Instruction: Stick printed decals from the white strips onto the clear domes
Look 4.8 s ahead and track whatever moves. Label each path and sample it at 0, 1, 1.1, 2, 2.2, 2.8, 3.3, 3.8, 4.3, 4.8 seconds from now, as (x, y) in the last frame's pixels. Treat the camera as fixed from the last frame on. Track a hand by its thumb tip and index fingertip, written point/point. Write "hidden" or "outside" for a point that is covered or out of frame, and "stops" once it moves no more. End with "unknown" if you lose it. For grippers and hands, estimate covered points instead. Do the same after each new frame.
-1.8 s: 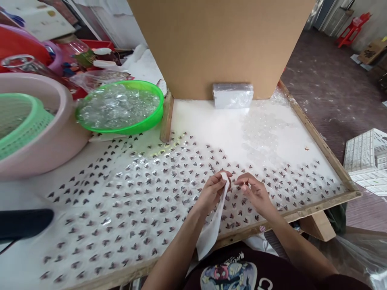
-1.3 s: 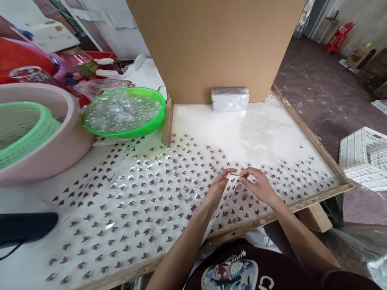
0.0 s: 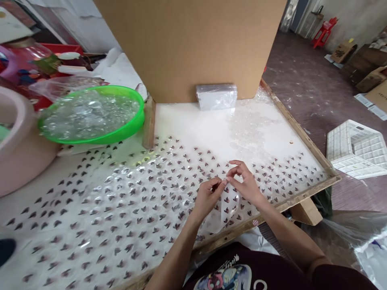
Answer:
white decal backing strip: (227, 205) (225, 202) (225, 202) (225, 201) (225, 201) (226, 200) (226, 199) (227, 197) (228, 193) (228, 193)
left hand: (226, 182)/(217, 193) (224, 179)/(215, 191) (223, 178)/(214, 190) (223, 179)/(214, 191) (223, 178)/(214, 190) (221, 179)/(214, 193) (224, 180)/(223, 187) (228, 182)/(224, 191) stops
right hand: (229, 177)/(229, 165) (269, 156)/(277, 149) (268, 158)/(276, 150) (270, 151)/(269, 153) (268, 154)/(268, 155) (240, 177)/(239, 170) (234, 180)/(233, 179) (229, 178)/(232, 165) (264, 152)/(268, 145) (263, 155)/(263, 144)

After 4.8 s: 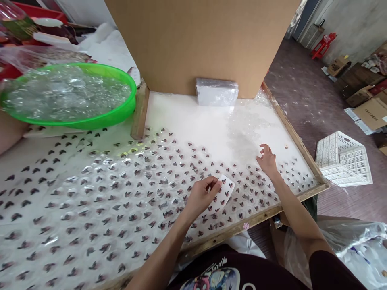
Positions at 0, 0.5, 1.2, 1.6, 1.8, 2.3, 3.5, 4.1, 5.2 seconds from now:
left hand: (220, 183)/(217, 192) (220, 182)/(217, 192) (217, 180)/(214, 190) (215, 178)/(216, 184) (215, 178)/(213, 185) (215, 178)/(212, 188) stops
right hand: (258, 158)/(259, 147) (259, 150)/(258, 152) (223, 182)/(226, 183) (226, 181)/(227, 182) (230, 174)/(231, 170) (243, 159)/(252, 150) (249, 155)/(249, 156) (241, 160)/(241, 162) (227, 179)/(229, 182)

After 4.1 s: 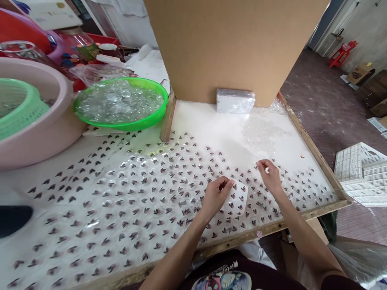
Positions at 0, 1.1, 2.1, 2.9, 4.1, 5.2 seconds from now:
white decal backing strip: (235, 199) (234, 198) (236, 190) (235, 191) (227, 200) (230, 194)
right hand: (257, 165)/(256, 168) (244, 182)/(245, 185) (266, 155)/(271, 148) (259, 156)/(258, 158) (239, 180)/(238, 180) (252, 161)/(254, 151)

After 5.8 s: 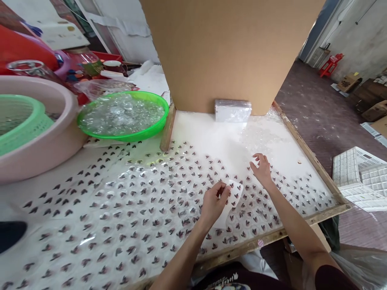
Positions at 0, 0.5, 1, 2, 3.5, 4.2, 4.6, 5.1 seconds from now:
white decal backing strip: (229, 201) (229, 202) (229, 202) (226, 209) (226, 205) (226, 205) (228, 204) (223, 207)
right hand: (252, 163)/(252, 158) (250, 161)/(249, 162) (247, 161)/(247, 164) (231, 180)/(234, 170) (254, 155)/(254, 156) (253, 164)/(254, 165) (248, 165)/(248, 167) (234, 183)/(234, 184)

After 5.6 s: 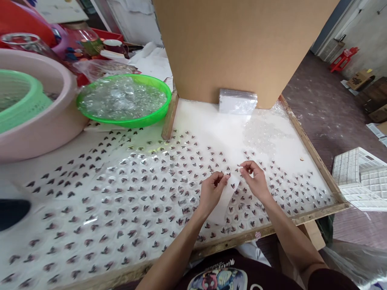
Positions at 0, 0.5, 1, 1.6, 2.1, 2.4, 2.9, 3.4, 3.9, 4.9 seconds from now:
white decal backing strip: (224, 198) (225, 201) (226, 200) (227, 198) (225, 200) (226, 200) (226, 203) (227, 205) (221, 206) (220, 204)
right hand: (240, 169)/(240, 167) (266, 153)/(275, 147) (272, 154)/(278, 148) (277, 149)/(278, 148) (273, 150)/(274, 150) (267, 159)/(266, 161) (233, 177)/(236, 173) (233, 180)/(236, 182) (235, 179)/(237, 182) (263, 146)/(271, 140)

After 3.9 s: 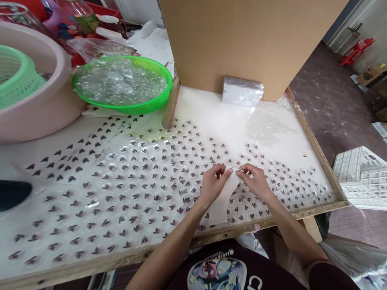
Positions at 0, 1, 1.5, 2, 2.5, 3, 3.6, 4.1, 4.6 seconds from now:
white decal backing strip: (223, 197) (221, 196) (220, 195) (221, 195) (220, 195) (220, 196) (240, 189) hidden hidden
left hand: (231, 169)/(226, 177) (228, 172)/(228, 177) (228, 172)/(227, 177) (228, 172)/(227, 178) (228, 171)/(227, 178) (228, 170)/(226, 178) (232, 172)/(235, 169) (235, 172)/(233, 170) (230, 175)/(228, 173)
right hand: (238, 172)/(239, 175) (267, 140)/(276, 134) (264, 142)/(267, 134) (274, 140)/(274, 140) (269, 144)/(269, 145) (266, 150)/(266, 153) (264, 176)/(262, 178) unknown

